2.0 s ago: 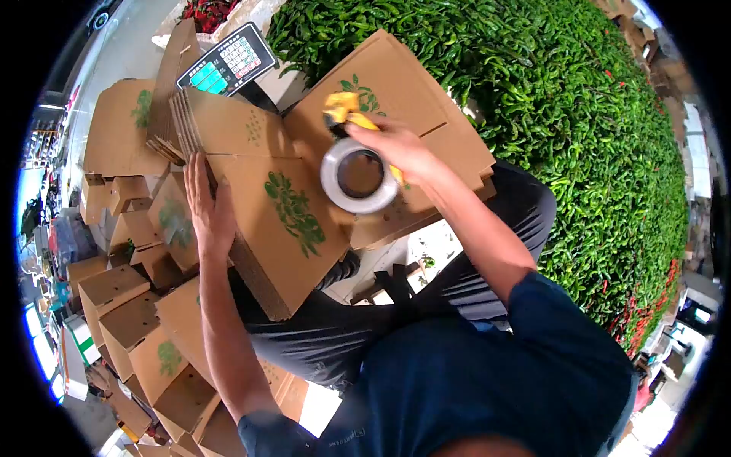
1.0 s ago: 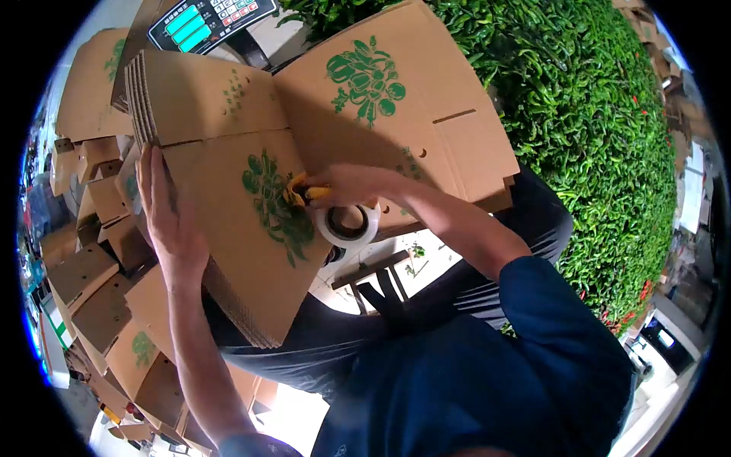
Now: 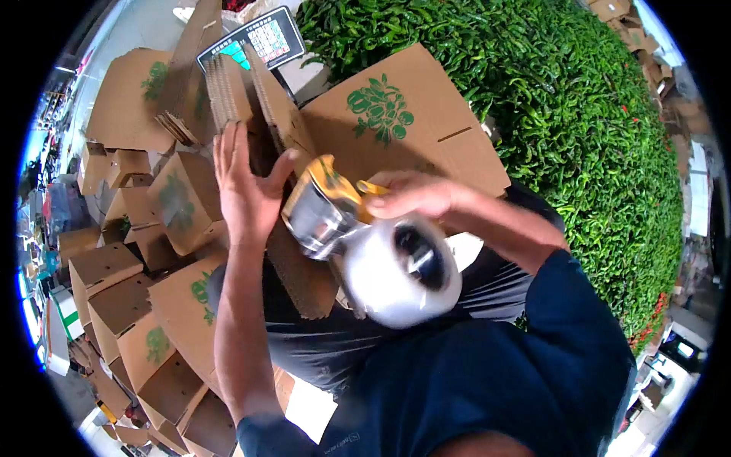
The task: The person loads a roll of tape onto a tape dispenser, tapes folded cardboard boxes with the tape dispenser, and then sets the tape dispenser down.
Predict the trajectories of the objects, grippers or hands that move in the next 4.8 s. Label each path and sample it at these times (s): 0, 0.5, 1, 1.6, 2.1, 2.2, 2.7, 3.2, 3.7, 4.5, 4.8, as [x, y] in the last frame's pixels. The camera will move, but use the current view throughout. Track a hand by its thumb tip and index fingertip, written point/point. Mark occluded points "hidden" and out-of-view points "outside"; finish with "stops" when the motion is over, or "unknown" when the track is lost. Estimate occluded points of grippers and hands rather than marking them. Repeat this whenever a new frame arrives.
yellow tape dispenser with tape roll: [371, 246] [428, 185] [301, 122] [353, 222] [347, 189] [345, 187] [426, 238] [417, 245] [346, 143] [301, 169] [345, 214]
stack of flattened cardboard boxes: [331, 171] [334, 181] [318, 166] [335, 171] [330, 160] [330, 160] [331, 170] [331, 184] [324, 178] [309, 166] [324, 168]
left hand: [294, 155]/[243, 126] [238, 176]/[218, 140] [236, 181]/[215, 142] [239, 174]/[222, 139] [236, 168]/[226, 136] [240, 165]/[229, 134] [289, 148]/[235, 125] [238, 159]/[221, 135] [222, 184]/[199, 152] [215, 186]/[199, 155] [225, 177]/[216, 146]
right hand: [370, 215]/[348, 233] [427, 164]/[434, 139] [288, 110]/[299, 107] [340, 218]/[329, 206] [337, 205]/[326, 196] [342, 205]/[329, 197] [417, 257]/[391, 243] [409, 221]/[415, 202] [343, 125]/[350, 110] [284, 160]/[280, 149] [330, 213]/[321, 201]

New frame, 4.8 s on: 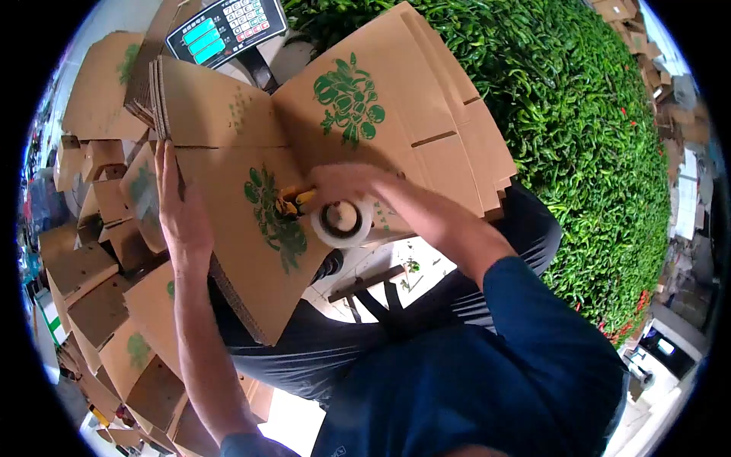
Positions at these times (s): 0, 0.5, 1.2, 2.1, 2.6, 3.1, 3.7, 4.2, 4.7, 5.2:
yellow tape dispenser with tape roll: [327, 214] [325, 184] [371, 168] [301, 122] [260, 126] [325, 238] [350, 233] [341, 338] [400, 174] [269, 120]
stack of flattened cardboard boxes: [303, 166] [300, 160] [299, 181] [298, 184] [283, 165] [300, 178] [285, 174] [303, 168] [300, 183] [283, 169]
left hand: [188, 180]/[176, 144] [191, 163]/[185, 131] [216, 154]/[182, 132] [185, 191]/[156, 150] [184, 196]/[158, 150] [188, 188]/[164, 145] [187, 180]/[175, 139] [238, 156]/[206, 119] [186, 189]/[161, 160] [191, 187]/[187, 168]
right hand: [309, 214]/[299, 197] [314, 199]/[307, 183] [351, 176]/[328, 148] [289, 97]/[298, 89] [241, 112]/[249, 99] [307, 233]/[293, 215] [343, 250]/[329, 242] [338, 358]/[259, 275] [392, 149]/[394, 123] [247, 103]/[258, 86]

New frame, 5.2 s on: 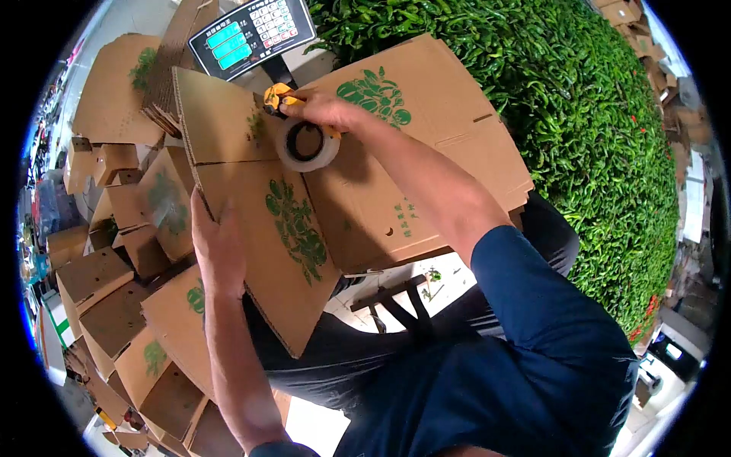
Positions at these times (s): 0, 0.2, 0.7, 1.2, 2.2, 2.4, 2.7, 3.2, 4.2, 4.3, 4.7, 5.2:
yellow tape dispenser with tape roll: [300, 130] [288, 140] [316, 208] [348, 210] [501, 113] [498, 108] [442, 133] [343, 201] [442, 205] [432, 209] [424, 211] [405, 219]
stack of flattened cardboard boxes: [326, 183] [318, 180] [323, 189] [338, 182] [378, 162] [385, 167] [361, 214] [264, 290] [202, 436] [165, 451] outside [240, 431]
left hand: [228, 199]/[221, 178] [231, 200]/[223, 180] [219, 207]/[210, 186] [232, 195]/[222, 177] [247, 180]/[239, 166] [247, 177]/[234, 172] [253, 168]/[225, 155] [282, 202]/[189, 166] [67, 319]/[58, 281] unknown
right hand: [279, 112]/[287, 95] [266, 127]/[269, 112] [298, 204]/[292, 185] [336, 228]/[324, 212] [513, 113]/[494, 107] [514, 99]/[492, 94] [474, 86]/[428, 94] [366, 165]/[316, 180] [467, 190]/[428, 195] [460, 193]/[424, 196] [452, 197]/[419, 193] [430, 205]/[396, 200]

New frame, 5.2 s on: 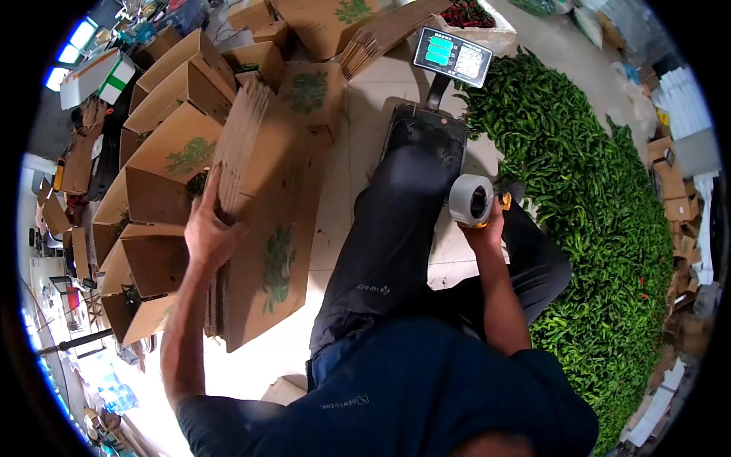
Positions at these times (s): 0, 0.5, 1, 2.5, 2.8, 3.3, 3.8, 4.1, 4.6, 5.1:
yellow tape dispenser with tape roll: [476, 201] [465, 209] [474, 216] [463, 209] [461, 205] [459, 195] [489, 183] [492, 213] [535, 220] [514, 220]
stack of flattened cardboard boxes: [260, 217] [253, 202] [259, 190] [296, 166] stops
thick stack of flattened cardboard boxes: [388, 34] [388, 34] [388, 34] [388, 34] [374, 32] [369, 29] [338, 31] [326, 49] [354, 99] [372, 140]
left hand: [241, 225]/[215, 169] [258, 229]/[231, 193] [269, 153]/[271, 117] [398, 53]/[392, 19] [381, 21]/outside [378, 13]/outside outside outside [462, 82]/[434, 23] [446, 150]/[421, 106]
right hand: [497, 198]/[478, 188] [486, 202]/[466, 194] [496, 211]/[474, 203] [483, 203]/[467, 198] [479, 200]/[465, 197] [477, 192]/[459, 188] [504, 183]/[492, 178] [513, 217]/[503, 206] [548, 230]/[543, 213] [532, 220]/[518, 215]

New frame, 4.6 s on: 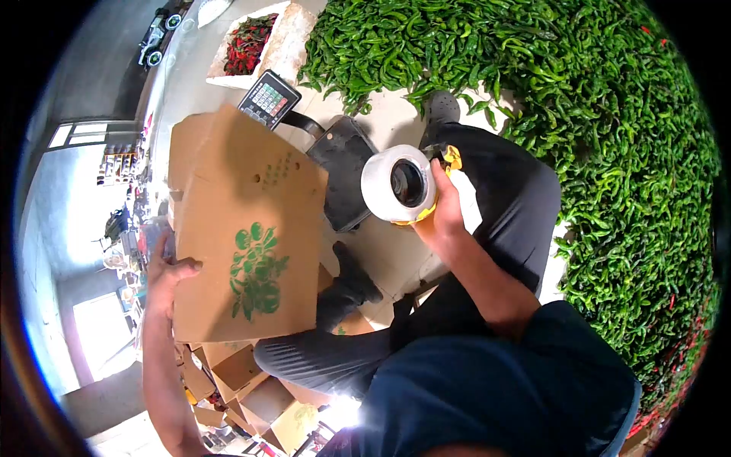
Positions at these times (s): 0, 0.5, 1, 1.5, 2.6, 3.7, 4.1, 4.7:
yellow tape dispenser with tape roll: [407, 181] [410, 185] [356, 168] [330, 162] [360, 216] [375, 202] [322, 283] [342, 172]
thick stack of flattened cardboard boxes: [251, 228] [304, 214] [304, 222] [303, 227] [302, 227] [324, 199] [313, 192] [327, 204]
left hand: [193, 269]/[170, 232] [281, 235]/[249, 222] [277, 209]/[242, 190] [267, 208]/[240, 187] [271, 206]/[248, 183] [270, 199]/[252, 177] [274, 194]/[250, 180] [266, 209]/[246, 188]
right hand: [437, 164]/[409, 160] [424, 165]/[414, 170] [348, 149]/[355, 140] [315, 148]/[322, 139] [340, 214]/[335, 205] [361, 180]/[357, 181] [300, 264]/[315, 248] [319, 158]/[336, 147]

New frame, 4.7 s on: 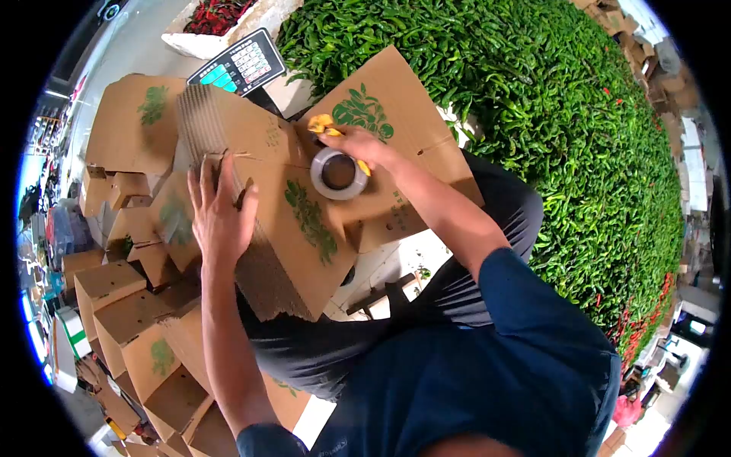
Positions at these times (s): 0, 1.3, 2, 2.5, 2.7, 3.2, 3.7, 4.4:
yellow tape dispenser with tape roll: [336, 161] [348, 199] [380, 281] [382, 191] [327, 161] [309, 172] [349, 206] [464, 212]
thick stack of flattened cardboard boxes: [280, 200] [285, 177] [283, 187] [296, 195] [297, 188] [296, 175] [305, 187] [297, 186]
left hand: [252, 188]/[229, 154] [250, 182]/[241, 146] [281, 169]/[252, 136] [249, 180]/[231, 145] [247, 181]/[229, 147] [240, 185]/[226, 149] [246, 191]/[229, 148] [287, 180]/[239, 141]
right hand: [320, 139]/[329, 132] [342, 218]/[339, 206] [358, 289]/[322, 238] [379, 158]/[377, 156] [315, 135]/[319, 135] [291, 164]/[288, 154] [334, 217]/[340, 208] [448, 225]/[422, 206]

